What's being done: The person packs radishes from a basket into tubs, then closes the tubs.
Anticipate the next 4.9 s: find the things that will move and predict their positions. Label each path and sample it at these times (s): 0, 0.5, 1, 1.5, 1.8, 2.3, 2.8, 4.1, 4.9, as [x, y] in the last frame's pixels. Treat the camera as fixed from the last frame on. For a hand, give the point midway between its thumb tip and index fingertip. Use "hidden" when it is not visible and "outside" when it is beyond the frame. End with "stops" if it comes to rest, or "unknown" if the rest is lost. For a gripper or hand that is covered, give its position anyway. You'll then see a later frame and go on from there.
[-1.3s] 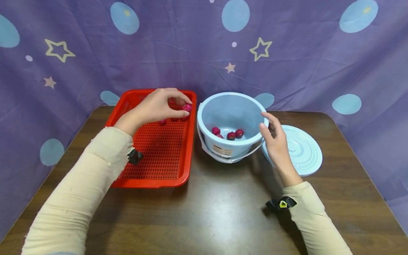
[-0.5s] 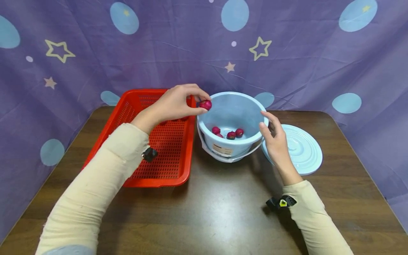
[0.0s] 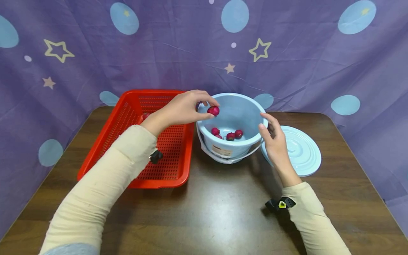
left hand: [211, 112] [212, 120] [210, 114] [189, 106] [179, 106] [169, 111] [160, 116] [162, 122] [165, 121]

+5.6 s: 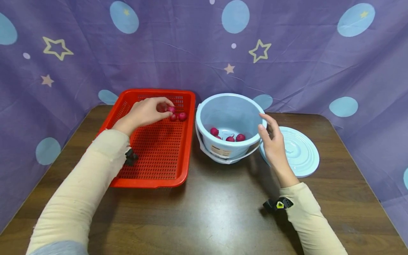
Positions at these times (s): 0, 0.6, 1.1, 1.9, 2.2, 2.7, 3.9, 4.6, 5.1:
red radish: [171, 110] [177, 104] [191, 104] [209, 113] [210, 117] hidden hidden hidden hidden
left hand: [167, 111] [175, 105] [188, 105] [206, 115] [207, 120] [205, 117] [178, 108] [179, 113] [179, 116]

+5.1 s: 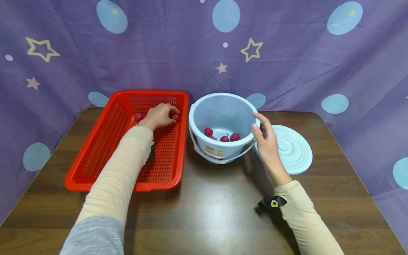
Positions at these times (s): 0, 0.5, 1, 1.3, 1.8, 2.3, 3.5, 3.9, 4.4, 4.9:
red radish: [176, 117] [175, 117] [173, 114] [172, 106] [176, 99] [194, 102] [216, 130] hidden hidden hidden
left hand: [173, 117] [172, 117] [170, 115] [169, 107] [173, 100] [191, 103] [213, 132] [212, 130] [197, 109] [179, 103]

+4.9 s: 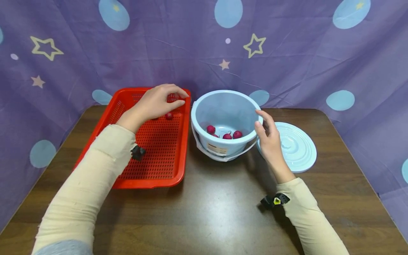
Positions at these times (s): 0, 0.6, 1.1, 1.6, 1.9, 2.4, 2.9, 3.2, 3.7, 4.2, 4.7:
red radish: [169, 115] [169, 115] [169, 115] [169, 115] [168, 115] [168, 115] [169, 111] [170, 107] [171, 102] [178, 92] [186, 91]
left hand: [181, 100] [170, 107] [167, 112] [167, 113] [166, 115] [165, 116] [166, 112] [168, 108] [168, 103] [175, 94] [183, 92]

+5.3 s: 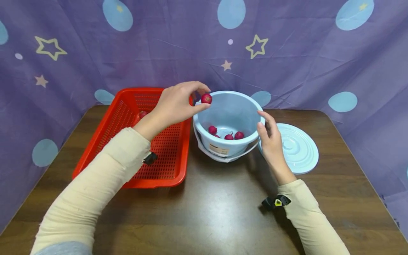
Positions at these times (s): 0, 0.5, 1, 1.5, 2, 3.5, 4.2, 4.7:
red radish: [206, 99] [213, 108] hidden hidden hidden hidden hidden hidden
red radish: [157, 114] [157, 114] [157, 114] hidden hidden hidden [156, 115] [156, 104]
left hand: [204, 100] [210, 110] [203, 110] [187, 105] [172, 106] [156, 113] [154, 117] [154, 106]

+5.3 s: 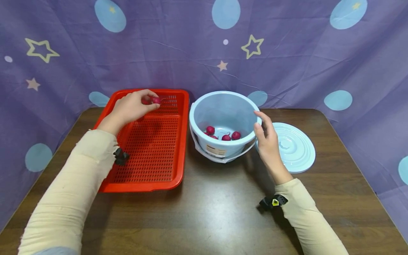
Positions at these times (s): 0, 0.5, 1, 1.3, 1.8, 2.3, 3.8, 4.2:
red radish: [156, 101] [166, 96] [180, 96] [190, 98] [209, 102] [222, 108] hidden hidden
left hand: [155, 102] [164, 98] [177, 96] [188, 99] [208, 103] [221, 110] [207, 105] [184, 100]

